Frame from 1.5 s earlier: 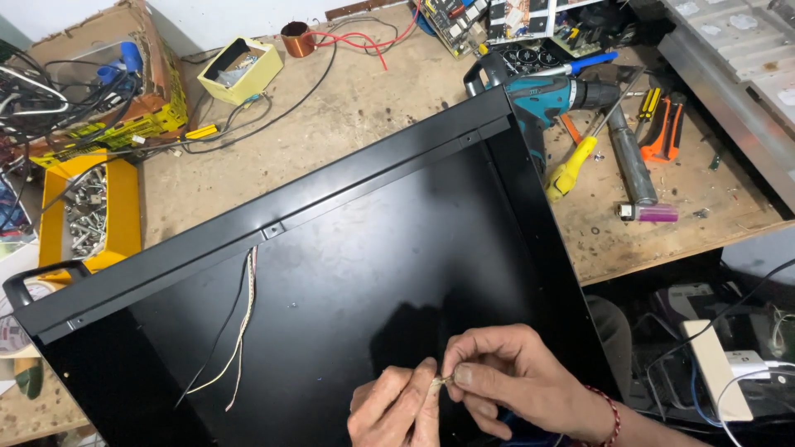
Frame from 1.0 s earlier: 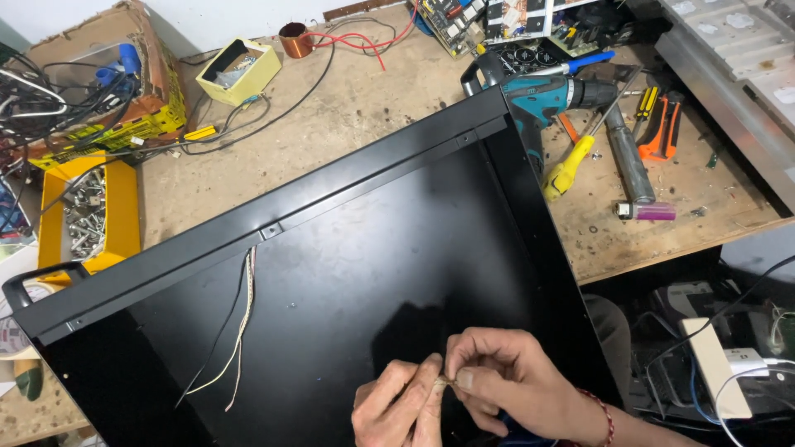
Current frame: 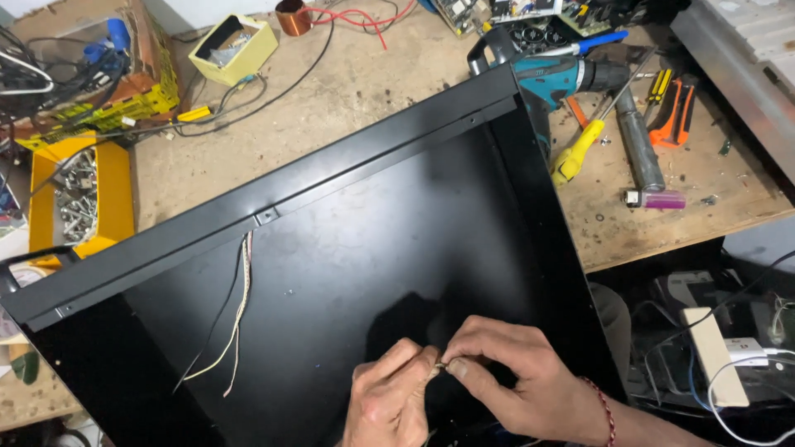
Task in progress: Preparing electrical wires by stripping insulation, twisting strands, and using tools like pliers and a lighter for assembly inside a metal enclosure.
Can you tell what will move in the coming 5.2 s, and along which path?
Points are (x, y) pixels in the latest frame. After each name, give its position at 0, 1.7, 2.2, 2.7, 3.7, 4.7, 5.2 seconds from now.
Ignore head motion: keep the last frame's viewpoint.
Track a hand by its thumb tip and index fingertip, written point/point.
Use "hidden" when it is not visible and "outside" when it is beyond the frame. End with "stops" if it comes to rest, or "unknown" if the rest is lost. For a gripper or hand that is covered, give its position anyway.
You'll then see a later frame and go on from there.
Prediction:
white insulated cable: (441, 365) (444, 351) (466, 383) (403, 412) outside (324, 422) (353, 346)
scissors with red and black handles: hidden hidden hidden hidden outside (384, 433) (373, 406)
left hand: (426, 359)/(443, 361) (447, 360)/(450, 357) unknown
right hand: (453, 361)/(444, 364) (463, 369)/(464, 373) (476, 393)/(469, 373) (714, 184)/(706, 181) outside unknown

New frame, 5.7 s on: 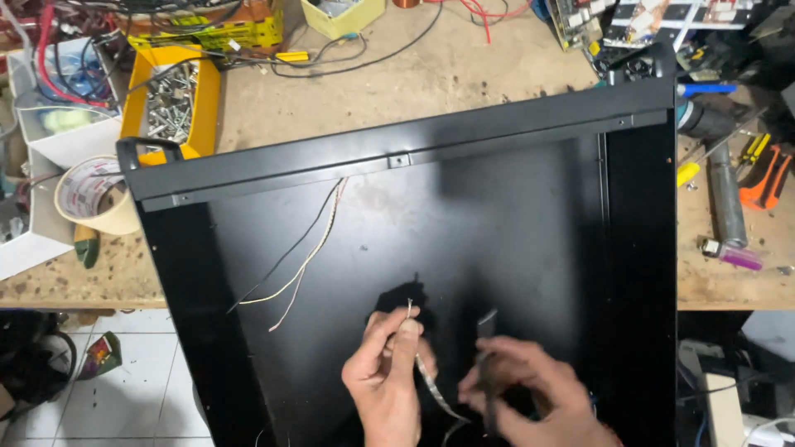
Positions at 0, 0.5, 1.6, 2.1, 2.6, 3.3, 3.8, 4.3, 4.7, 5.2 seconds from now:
white insulated cable: (420, 363) (412, 347) (446, 357) (436, 377) (440, 369) (427, 394) (438, 368) (452, 365) (447, 369) (443, 360)
scissors with red and black handles: (487, 372) (445, 387) (459, 379) (457, 382) (458, 389) (454, 399) (459, 391) (466, 384) (467, 392) (491, 373)
left hand: (414, 325)/(423, 318) (407, 354)/(417, 355) (438, 362)/(459, 361) (431, 376)/(458, 376) (434, 371)/(447, 373) (430, 397)/(440, 407) (440, 369)/(443, 379) (453, 366)/(465, 371) (446, 374)/(455, 369) (442, 374)/(448, 347)
right hand: (479, 402)/(478, 345) (438, 422)/(429, 377) (465, 379)/(460, 346) (460, 384)/(466, 340) (448, 405)/(444, 378) (447, 425)/(456, 389) (451, 396)/(469, 342) (470, 390)/(477, 362) (458, 423)/(468, 426) (469, 392)/(473, 370)

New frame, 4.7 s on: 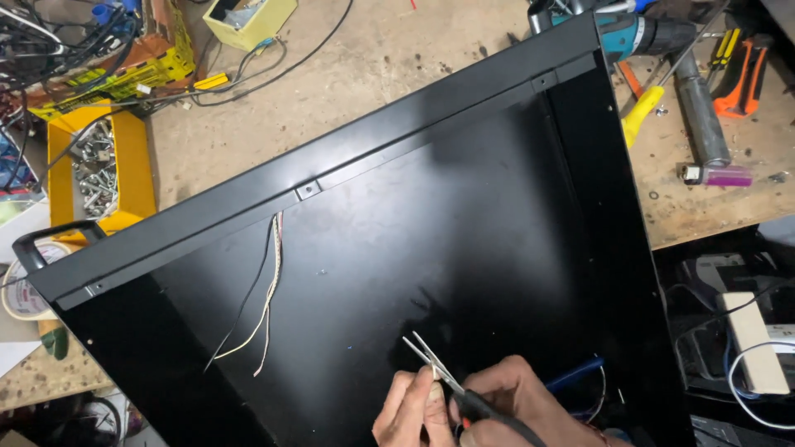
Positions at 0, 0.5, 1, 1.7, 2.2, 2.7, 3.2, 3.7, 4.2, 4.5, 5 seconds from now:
white insulated cable: (435, 374) (429, 366) (422, 380) (437, 380) (446, 372) (441, 379) (428, 400) (412, 408) (415, 409) (414, 415) (412, 419)
scissors with red and black handles: (461, 392) (485, 363) (466, 386) (509, 381) (489, 370) (515, 352) (490, 409) (473, 430) stops
left hand: (434, 381)/(444, 371) (427, 384)/(430, 352) (422, 396)/(432, 372) (424, 382)/(438, 403) (439, 371)/(451, 390) (458, 378)/(463, 361) (437, 400)/(454, 397) (423, 405)/(438, 407) (426, 407)/(441, 410) (425, 412)/(443, 422) (419, 406)/(443, 422)
right hand: (455, 429)/(464, 431) (465, 390)/(465, 366) (496, 391)/(473, 336) (476, 393)/(476, 343) (459, 380)/(456, 348) (466, 372)/(477, 340) (461, 430)/(464, 387) (468, 436)/(479, 391) (496, 436)/(475, 388) (475, 426)/(472, 391) (473, 431)/(472, 404)

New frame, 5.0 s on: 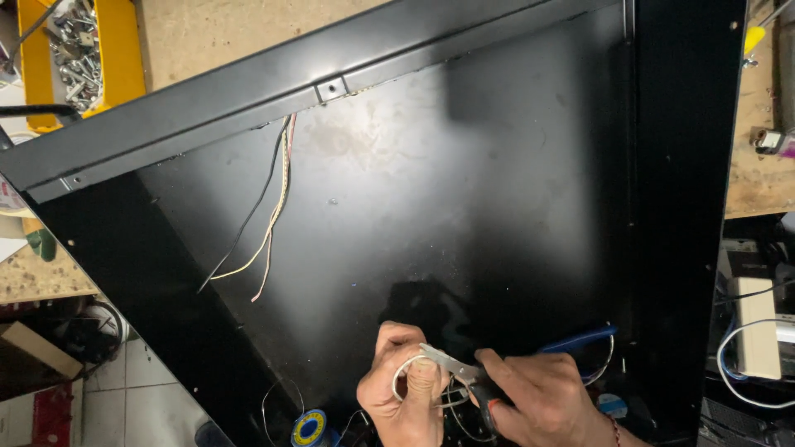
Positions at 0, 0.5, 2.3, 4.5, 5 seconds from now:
white insulated cable: (409, 361) (420, 348) (439, 392) (486, 328) hidden
scissors with red and black handles: (472, 381) (473, 370) (514, 334) (471, 339) (471, 339)
left hand: (425, 351)/(445, 369) (448, 357)/(462, 361) (594, 222)/(608, 241) (478, 341)/(497, 356) unknown
right hand: (473, 380)/(476, 355) (454, 379)/(469, 386) (503, 376)/(526, 372) (508, 312)/(486, 316) (515, 317)/(503, 317)

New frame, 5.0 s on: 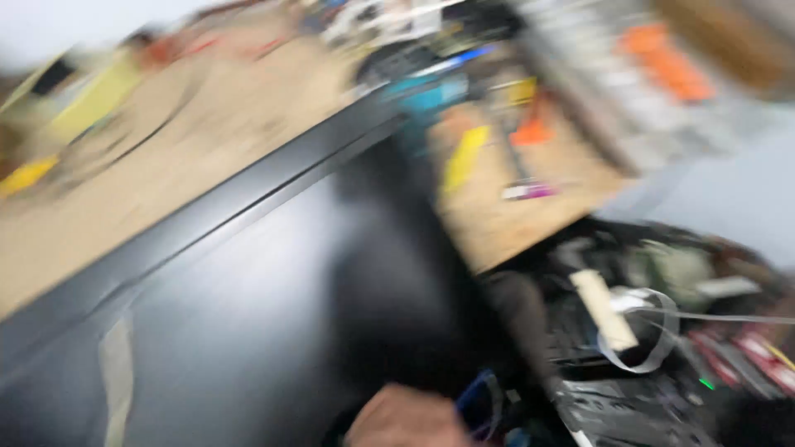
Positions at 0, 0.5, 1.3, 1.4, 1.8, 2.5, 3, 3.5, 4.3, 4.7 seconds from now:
white insulated cable: hidden hidden (366, 430) (366, 427) (361, 418) (371, 431) (379, 430) (377, 421) (376, 409) (373, 411)
right hand: (391, 403)/(384, 406) (399, 383)/(393, 388) (352, 417)/(336, 410) (349, 420)/(334, 413) (353, 410)/(338, 406) (363, 403)/(352, 411) (368, 404)/(366, 419) (371, 399)/(372, 415) (372, 387)/(363, 384) (368, 396)/(357, 396)

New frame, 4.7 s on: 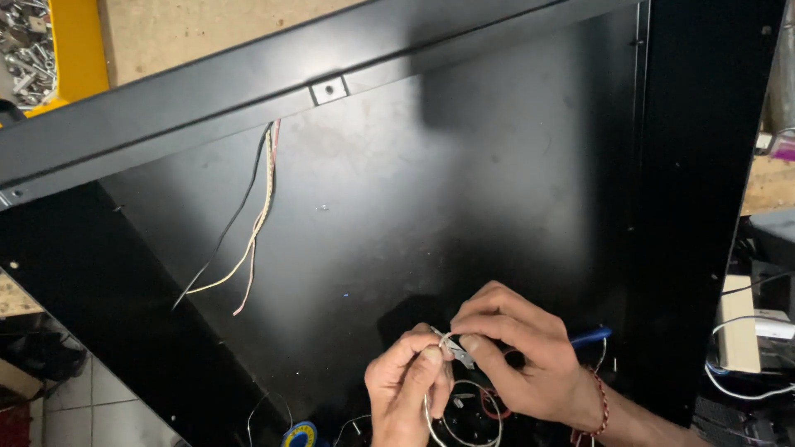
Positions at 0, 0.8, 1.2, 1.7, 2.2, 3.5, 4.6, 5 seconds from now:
white insulated cable: (443, 340) (447, 347) (446, 345) (449, 346) (444, 346) (455, 360) (452, 358) (458, 357)
left hand: (433, 350)/(454, 358) (441, 354)/(463, 374) (440, 351)/(462, 355) (446, 350)/(456, 343) (436, 350)/(443, 350) (456, 362)/(456, 354) (451, 356)/(461, 354) (454, 356)/(457, 348)
right hand: (466, 334)/(454, 330) (462, 343)/(445, 339) (461, 344)/(449, 329) (457, 342)/(452, 339) (455, 370)/(461, 372) (461, 356)/(461, 355) (472, 346)/(456, 349) (471, 346)/(468, 353)

